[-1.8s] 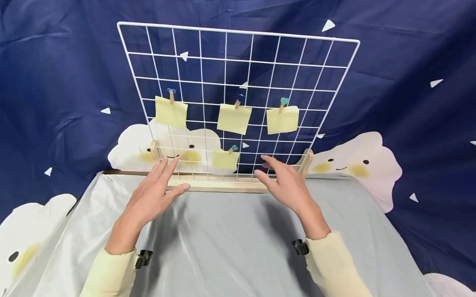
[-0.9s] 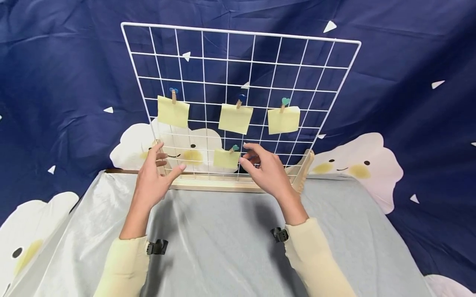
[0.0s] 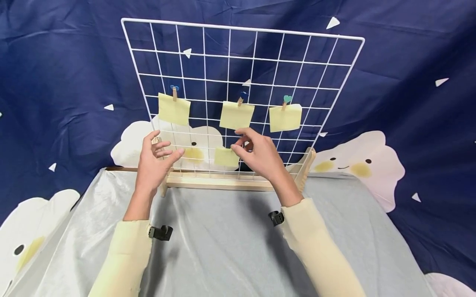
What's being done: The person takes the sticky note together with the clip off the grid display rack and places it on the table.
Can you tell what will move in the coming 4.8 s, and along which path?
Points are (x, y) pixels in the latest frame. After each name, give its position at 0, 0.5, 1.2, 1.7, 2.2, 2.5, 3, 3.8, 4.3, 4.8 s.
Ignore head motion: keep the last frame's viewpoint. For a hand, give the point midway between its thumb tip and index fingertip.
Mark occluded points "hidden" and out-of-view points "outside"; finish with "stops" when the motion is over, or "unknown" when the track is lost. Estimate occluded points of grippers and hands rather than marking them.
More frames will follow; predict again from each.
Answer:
wooden clip with blue heart: (175, 92) (175, 92) (175, 92) (175, 92) (175, 92) (175, 92) (175, 92) (174, 93) (175, 90) (187, 96)
left hand: (176, 139) (173, 131) (169, 122) (169, 119) (171, 118) (169, 118) (168, 119) (169, 123) (167, 124) (166, 127)
right hand: (239, 140) (226, 132) (215, 118) (211, 106) (202, 98) (192, 95) (184, 91) (181, 91) (183, 89) (194, 95)

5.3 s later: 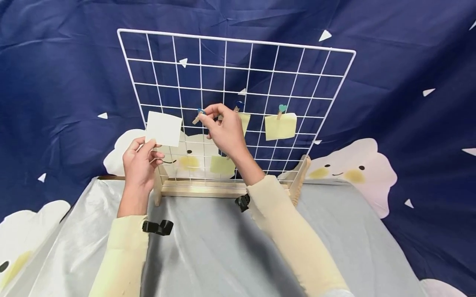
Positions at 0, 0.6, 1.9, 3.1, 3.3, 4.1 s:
yellow sticky note: (164, 129) (163, 135) (149, 154) (141, 174) (139, 178) (137, 188)
wooden clip with blue heart: (199, 116) (215, 128) (250, 151) (279, 166) (288, 170) (303, 182)
left hand: (160, 141) (158, 146) (145, 167) (137, 185) (136, 188) (134, 199)
right hand: (207, 115) (224, 126) (260, 149) (288, 165) (297, 169) (311, 181)

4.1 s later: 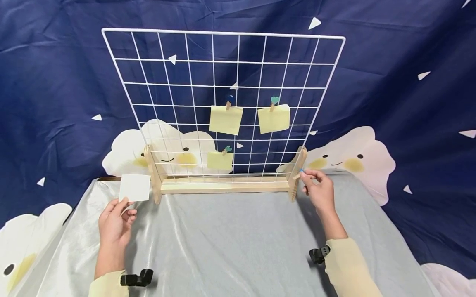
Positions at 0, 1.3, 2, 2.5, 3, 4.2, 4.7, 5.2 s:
yellow sticky note: (135, 188) (140, 204) (137, 211) stops
wooden clip with blue heart: (300, 175) (314, 188) (314, 197) stops
left hand: (132, 198) (132, 212) (136, 220) (130, 224) (128, 222) (141, 204) (154, 196) (165, 185)
right hand: (308, 173) (323, 185) (323, 196) (323, 196) (320, 192) (304, 168) (299, 163) (293, 158)

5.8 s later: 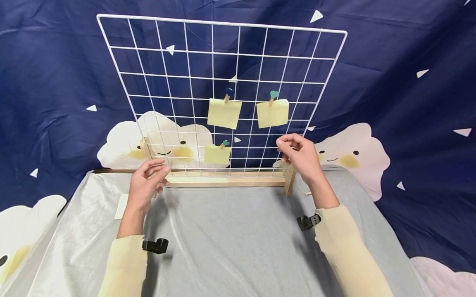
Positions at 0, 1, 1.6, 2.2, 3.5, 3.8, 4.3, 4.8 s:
left hand: (172, 164) (197, 151) (205, 137) (209, 132) (216, 124) (218, 125) (216, 127) (210, 128)
right hand: (283, 142) (270, 123) (260, 112) (252, 104) (233, 91) (235, 92) (239, 91) (242, 92)

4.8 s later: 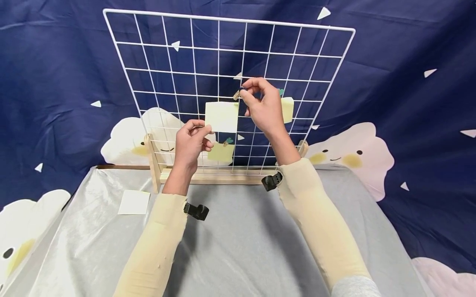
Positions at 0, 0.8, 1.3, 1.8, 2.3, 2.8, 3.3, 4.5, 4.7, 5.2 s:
yellow sticky note: (222, 117) (212, 124) (206, 131) (200, 136) (194, 146) (190, 155) (185, 165) (178, 179) (176, 182) (175, 187)
wooden clip with navy heart: (238, 94) (259, 107) (271, 115) (272, 124) (275, 135) (280, 143) (286, 157) (297, 168) (299, 169) (301, 170)
left hand: (215, 126) (205, 134) (199, 140) (194, 145) (188, 154) (185, 164) (180, 174) (173, 186) (171, 188) (169, 191)
right hand: (248, 90) (268, 104) (278, 112) (281, 120) (284, 132) (288, 140) (294, 154) (304, 165) (307, 166) (309, 168)

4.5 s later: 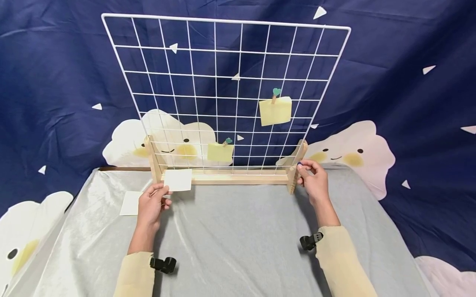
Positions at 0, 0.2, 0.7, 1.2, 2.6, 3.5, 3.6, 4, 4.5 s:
yellow sticky note: (178, 180) (176, 183) (174, 187) (173, 192) (172, 199) (177, 202) stops
wooden clip with navy heart: (296, 167) (298, 169) (300, 169) (302, 173) (307, 188) stops
left hand: (173, 187) (172, 189) (169, 192) (168, 195) (166, 205) (163, 203) (165, 200) (170, 196) (179, 193)
right hand: (304, 164) (307, 165) (309, 168) (311, 172) (314, 186) (320, 182) (320, 179) (318, 173) (317, 168)

